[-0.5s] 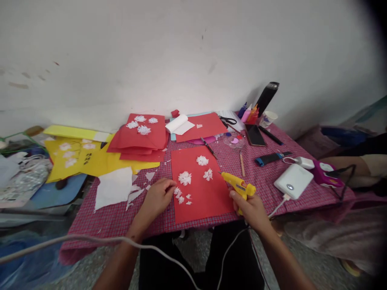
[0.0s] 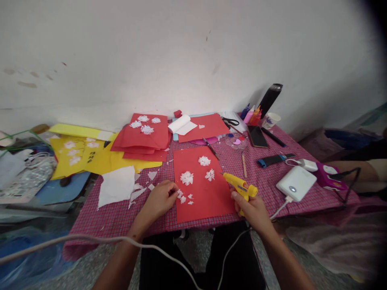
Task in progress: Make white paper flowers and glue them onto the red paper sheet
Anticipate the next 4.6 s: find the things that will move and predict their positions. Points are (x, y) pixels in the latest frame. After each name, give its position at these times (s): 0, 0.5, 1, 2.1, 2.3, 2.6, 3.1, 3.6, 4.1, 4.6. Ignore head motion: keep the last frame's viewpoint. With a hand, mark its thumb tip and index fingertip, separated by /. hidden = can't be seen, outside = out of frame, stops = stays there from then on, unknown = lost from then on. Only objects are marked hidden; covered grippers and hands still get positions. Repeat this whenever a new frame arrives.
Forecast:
yellow hot glue gun: (241, 187) (241, 187) (241, 187) (239, 187) (240, 186) (239, 184) (241, 178) (234, 176) stops
small white paper petal: hidden hidden (178, 195) (185, 189) (205, 188) (212, 193) (213, 168) (216, 166) (211, 161) (211, 161)
left hand: (176, 192)/(177, 195) (175, 189)/(177, 191) (174, 192)/(177, 193) (184, 189)/(185, 190) (203, 189)/(203, 192) (210, 195)/(210, 197) (212, 170)/(211, 172) (214, 166)/(214, 168) (211, 166)/(210, 168) (210, 166)/(210, 168)
right hand: (233, 192)/(231, 195) (232, 193)/(231, 194) (232, 193)/(231, 197) (232, 192)/(231, 194) (232, 192)/(232, 197) (233, 192)/(238, 204) (238, 183)/(238, 194) (230, 181)/(234, 194) (229, 183)/(233, 195) (230, 185)/(234, 198)

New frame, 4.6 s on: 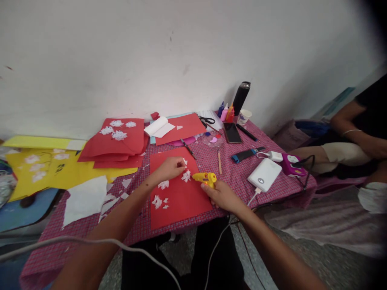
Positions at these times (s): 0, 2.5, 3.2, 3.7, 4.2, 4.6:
yellow hot glue gun: (206, 178) (213, 186) stops
small white paper petal: (185, 163) (193, 173) (193, 174) (193, 174) (192, 173) hidden
left hand: (184, 168)/(184, 170) (192, 170)/(194, 174) (192, 173)/(194, 175) (191, 172)/(192, 175) (191, 171)/(192, 174) (192, 161)/(196, 164)
right hand: (202, 185)/(207, 197) (209, 194)/(214, 206) stops

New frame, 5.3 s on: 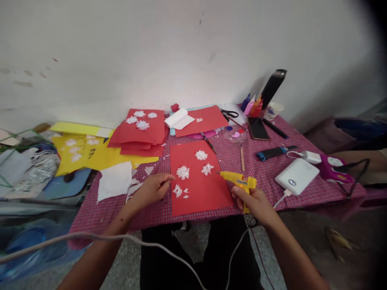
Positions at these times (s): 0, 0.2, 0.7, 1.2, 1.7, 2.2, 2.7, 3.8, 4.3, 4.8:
yellow hot glue gun: (239, 181) (239, 182) (240, 181) (239, 182) (231, 176) (228, 175) (229, 175) (229, 176) (229, 178) (238, 184)
small white paper petal: (186, 190) (186, 190) (185, 185) (184, 180) (192, 180) (196, 177) (197, 178) (195, 178) (201, 171) (211, 167)
left hand: (167, 182)/(175, 181) (178, 189)/(183, 187) (185, 193)/(183, 197) (184, 180)/(182, 181) (194, 179)/(191, 180) (198, 177)/(195, 179) (198, 177)/(195, 178) (197, 177)/(194, 179) (202, 171)/(200, 173) (213, 165)/(213, 167)
right hand: (233, 187)/(235, 198) (233, 187)/(235, 199) (233, 187)/(235, 199) (233, 188)/(235, 199) (226, 183)/(228, 193) (225, 181)/(225, 189) (224, 181)/(227, 192) (224, 183)/(224, 190) (225, 184)/(221, 183) (233, 191)/(232, 198)

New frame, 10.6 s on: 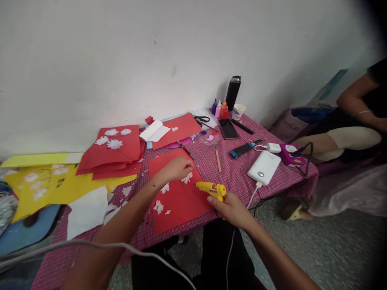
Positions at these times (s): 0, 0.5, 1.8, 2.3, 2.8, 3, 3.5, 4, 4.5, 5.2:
small white paper petal: hidden hidden (164, 184) (194, 178) (192, 179) (191, 179) (190, 178) hidden hidden hidden
left hand: (190, 168)/(191, 173) (152, 188)/(158, 186) (163, 189)/(166, 190) (193, 175)/(197, 178) (191, 176)/(195, 181) (190, 176)/(193, 181) (186, 175)/(194, 179) (185, 175)/(195, 175) (184, 178)/(192, 181) (180, 175)/(187, 175)
right hand: (209, 198)/(206, 200) (208, 197)/(216, 210) (209, 196)/(216, 210) (209, 200)/(209, 205) (208, 200)/(206, 201) (208, 200)/(207, 201) (208, 200)/(207, 202) (208, 200)/(209, 205) (208, 200)/(211, 207) (207, 199)/(213, 208)

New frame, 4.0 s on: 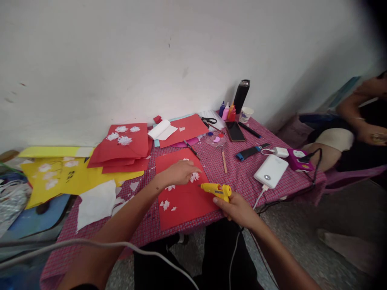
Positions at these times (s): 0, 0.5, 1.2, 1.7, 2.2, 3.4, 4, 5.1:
yellow hot glue gun: (218, 190) (217, 190) (218, 189) (221, 188) (220, 189) (210, 185) (210, 185) (229, 188)
small white paper petal: hidden hidden hidden hidden hidden (187, 197) (187, 196) (187, 183)
left hand: (192, 173)/(201, 174) (191, 177)/(198, 180) (187, 173)/(194, 173) (159, 206)/(164, 204) (174, 210)/(173, 214) (187, 197)/(189, 199) (186, 195)/(188, 197) (187, 187)/(189, 187)
right hand: (214, 199)/(215, 204) (214, 199)/(216, 206) (214, 198)/(219, 207) (215, 196)/(224, 211) (215, 196)/(224, 211) (207, 193)/(210, 203) (207, 193)/(211, 203) (224, 196)/(227, 207)

